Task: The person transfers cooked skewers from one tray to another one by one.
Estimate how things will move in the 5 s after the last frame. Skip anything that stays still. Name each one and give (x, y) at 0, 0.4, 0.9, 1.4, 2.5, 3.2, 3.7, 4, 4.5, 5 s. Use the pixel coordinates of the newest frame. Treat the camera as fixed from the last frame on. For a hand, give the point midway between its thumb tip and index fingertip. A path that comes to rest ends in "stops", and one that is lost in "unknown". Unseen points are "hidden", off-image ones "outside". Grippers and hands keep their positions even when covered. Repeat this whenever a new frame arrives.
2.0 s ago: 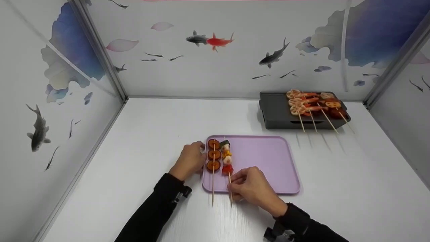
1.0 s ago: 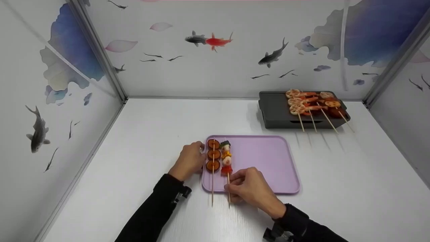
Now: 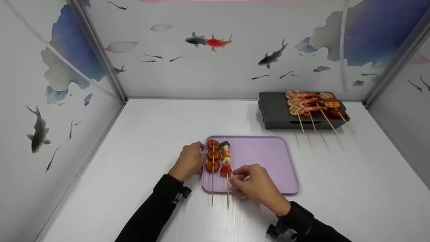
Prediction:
right hand: (234, 178) (238, 174) (240, 170) (243, 165) (255, 151) (269, 140) (281, 133) (288, 128) (299, 124) (303, 121)

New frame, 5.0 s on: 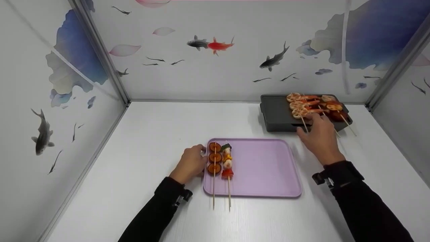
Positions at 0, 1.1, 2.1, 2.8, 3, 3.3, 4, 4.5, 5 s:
lotus root skewer: (297, 109) (297, 109) (296, 109) (295, 110) (295, 110) (294, 111) (292, 110) (290, 112) (285, 116)
right hand: (305, 124) (307, 125) (305, 128) (303, 128) (303, 129) (302, 131) (298, 132) (295, 135) (291, 141)

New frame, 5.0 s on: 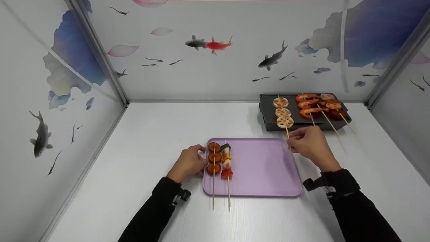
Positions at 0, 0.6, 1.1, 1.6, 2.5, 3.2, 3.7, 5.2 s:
lotus root skewer: (284, 116) (277, 123) (272, 128) (266, 133) (258, 141) (250, 150) (245, 155) (238, 164)
right hand: (290, 140) (285, 149) (281, 156) (276, 162) (268, 171) (262, 179) (257, 184) (249, 194)

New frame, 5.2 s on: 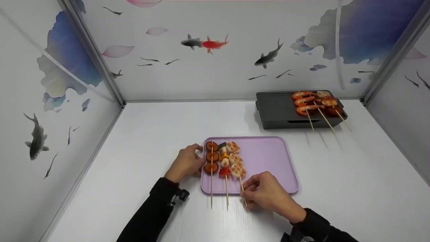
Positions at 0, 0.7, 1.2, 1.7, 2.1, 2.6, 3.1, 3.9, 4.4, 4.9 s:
right hand: (247, 193) (244, 192) (244, 192) (247, 187) (252, 177) (257, 168) (265, 158) (280, 143) (289, 135) (298, 129)

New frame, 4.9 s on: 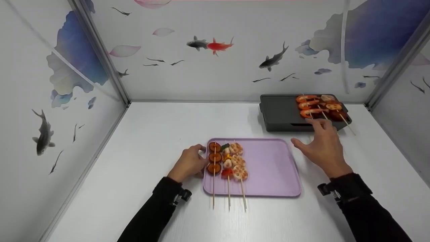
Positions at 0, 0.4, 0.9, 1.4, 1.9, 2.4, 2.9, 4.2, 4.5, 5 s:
shrimp skewer: (308, 106) (308, 106) (308, 106) (308, 106) (308, 106) (308, 106) (301, 108) (297, 109) (296, 108) (293, 108)
right hand: (302, 132) (308, 128) (315, 127) (316, 127) (317, 126) (315, 126) (312, 129) (306, 131) (305, 130) (302, 131)

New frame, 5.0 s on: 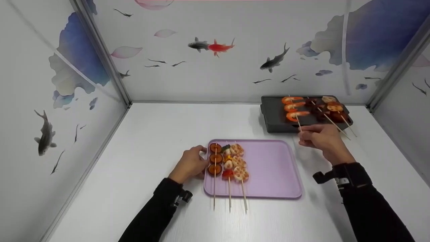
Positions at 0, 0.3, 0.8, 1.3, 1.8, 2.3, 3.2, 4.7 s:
shrimp skewer: (294, 109) (290, 109) (285, 112) (281, 116) (276, 123) (271, 131) (260, 143) (254, 155)
right hand: (303, 132) (299, 134) (295, 139) (292, 145) (288, 153) (284, 162) (276, 174) (271, 186)

